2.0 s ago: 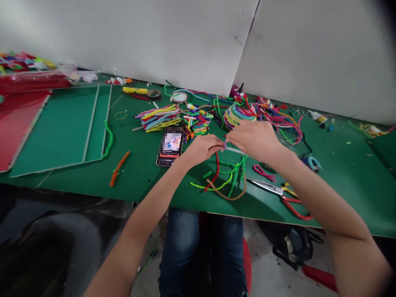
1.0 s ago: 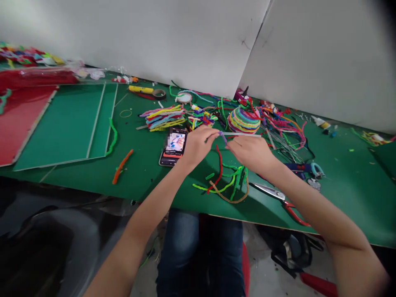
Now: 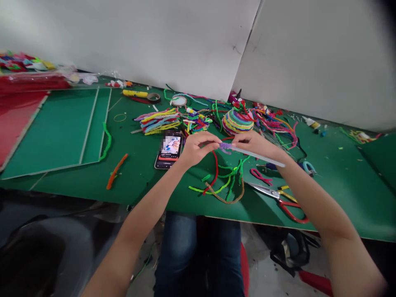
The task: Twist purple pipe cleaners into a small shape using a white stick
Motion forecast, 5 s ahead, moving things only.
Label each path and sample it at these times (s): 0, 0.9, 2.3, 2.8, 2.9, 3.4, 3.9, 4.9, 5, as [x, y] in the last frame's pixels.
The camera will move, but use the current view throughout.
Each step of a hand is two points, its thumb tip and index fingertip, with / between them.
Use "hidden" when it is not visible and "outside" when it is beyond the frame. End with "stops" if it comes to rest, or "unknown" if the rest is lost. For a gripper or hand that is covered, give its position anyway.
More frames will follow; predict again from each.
purple pipe cleaner: [225, 147] [221, 139] [223, 155] [225, 154] [224, 155] [233, 151] [230, 149] [228, 144] [226, 142]
white stick: [251, 154] [233, 144] [229, 150] [231, 149] [230, 149] [242, 149] [238, 148] [235, 133] [233, 128]
left hand: [221, 144]/[221, 144] [219, 142]/[217, 138] [173, 138]/[181, 134] [177, 136]/[185, 128] [206, 141]/[211, 138] [229, 149]/[229, 150] [227, 149]/[230, 150] [226, 147]/[230, 142] [224, 145]/[228, 139]
right hand: [229, 145]/[232, 150] [225, 139]/[222, 137] [227, 151]/[225, 150] [230, 151]/[228, 148] [228, 151]/[228, 149] [231, 153]/[232, 148] [233, 152]/[230, 150] [252, 141]/[251, 134] [259, 139]/[258, 132]

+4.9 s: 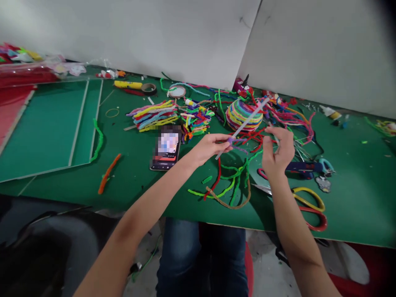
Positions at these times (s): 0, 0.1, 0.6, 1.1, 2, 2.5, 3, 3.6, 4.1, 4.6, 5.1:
purple pipe cleaner: [233, 142] [231, 140] [233, 141] [233, 140] [229, 135] [229, 136] [229, 135] [227, 136] [228, 136] [234, 149] [236, 155]
white stick: [242, 128] [240, 122] [240, 125] [240, 121] [232, 117] [229, 117] [228, 116] [228, 115] [232, 118] [244, 135] [246, 140]
left hand: [231, 145]/[236, 139] [228, 142]/[233, 136] [229, 143]/[234, 138] [230, 142]/[235, 137] [226, 137]/[230, 132] [225, 137]/[229, 133] [225, 136]/[227, 133] [224, 136]/[228, 132] [224, 138]/[229, 133] [232, 149]/[237, 147] [236, 157]/[238, 153]
right hand: [263, 139]/[261, 129] [272, 136]/[271, 127] [242, 143]/[240, 137] [241, 142]/[241, 146] [241, 142]/[241, 145] [256, 135]/[247, 139] [251, 139]/[251, 134] [243, 145]/[240, 145] [244, 145]/[241, 139] [239, 146]/[237, 144] [240, 144]/[239, 144]

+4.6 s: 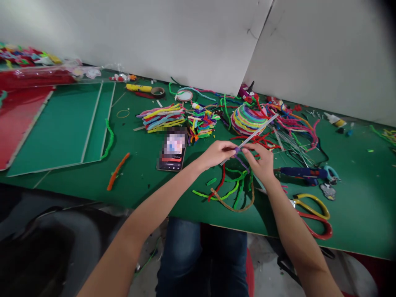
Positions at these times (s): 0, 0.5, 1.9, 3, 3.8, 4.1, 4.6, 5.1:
purple pipe cleaner: [239, 153] [240, 159] [234, 169] [234, 147] [239, 147] [246, 147] [243, 145] [244, 149]
white stick: [249, 139] [250, 145] [270, 139] hidden hidden [246, 159] stops
left hand: [236, 153]/[241, 150] [240, 160]/[242, 157] [239, 161]/[238, 161] [233, 136]/[230, 138] [236, 141]/[237, 139] [241, 148]/[242, 143] [240, 149]/[242, 142] [241, 151]/[243, 147]
right hand: [243, 150]/[241, 148] [245, 148]/[244, 148] [263, 140]/[260, 144] [239, 156]/[237, 148] [253, 145]/[246, 143] [254, 144]/[254, 145] [250, 148]/[249, 142] [251, 149]/[244, 149]

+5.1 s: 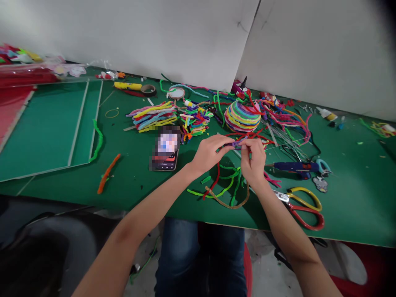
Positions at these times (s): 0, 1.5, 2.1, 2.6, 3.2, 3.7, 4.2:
left hand: [234, 147]/[236, 143] [233, 147]/[232, 143] [233, 147]/[235, 141] [233, 147]/[234, 137] [236, 146]/[231, 146] [230, 145]/[231, 148] [224, 139]/[223, 142]
right hand: [244, 145]/[237, 146] [233, 149]/[232, 144] [238, 144]/[238, 142] [236, 147]/[234, 145] [235, 146]/[234, 144] [230, 150]/[229, 144] [236, 145]/[239, 145]

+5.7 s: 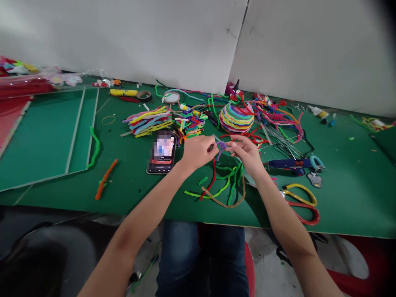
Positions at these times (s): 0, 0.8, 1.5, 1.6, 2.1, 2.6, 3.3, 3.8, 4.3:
purple pipe cleaner: [221, 147] [227, 149] [228, 149] [227, 149] [225, 142] [229, 144] [229, 146] [227, 146] [224, 144]
left hand: [216, 145]/[212, 150] [228, 152]/[223, 154] [230, 151]/[224, 153] [230, 151]/[223, 153] [229, 144]/[224, 148] [227, 146]/[223, 152] [224, 148]/[226, 148] [227, 149]/[224, 148] [225, 145]/[222, 141]
right hand: [230, 145]/[229, 139] [228, 147]/[229, 145] [228, 148]/[230, 147] [228, 149]/[229, 147] [225, 149]/[222, 143] [226, 148]/[222, 150] [227, 148]/[227, 156] [225, 149]/[226, 157] [223, 152]/[222, 154]

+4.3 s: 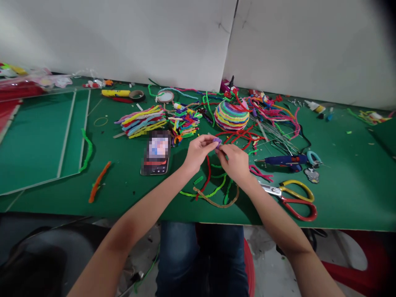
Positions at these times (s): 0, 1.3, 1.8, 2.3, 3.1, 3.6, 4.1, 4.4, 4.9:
purple pipe cleaner: [218, 142] [222, 145] [219, 144] [222, 148] [221, 149] [225, 150] [222, 154] stops
left hand: [219, 143]/[216, 139] [224, 146]/[222, 139] [220, 143]/[218, 140] [223, 147]/[219, 144] [215, 145]/[216, 148] [216, 145]/[218, 147] [216, 152]/[218, 152] [215, 150]/[217, 151] [213, 153]/[216, 157]
right hand: [218, 150]/[217, 153] [225, 143]/[225, 142] [223, 145]/[223, 143] [221, 151]/[219, 144] [221, 150]/[220, 145] [224, 149]/[221, 147] [221, 153]/[221, 150] [223, 154]/[224, 152] [222, 156]/[219, 154]

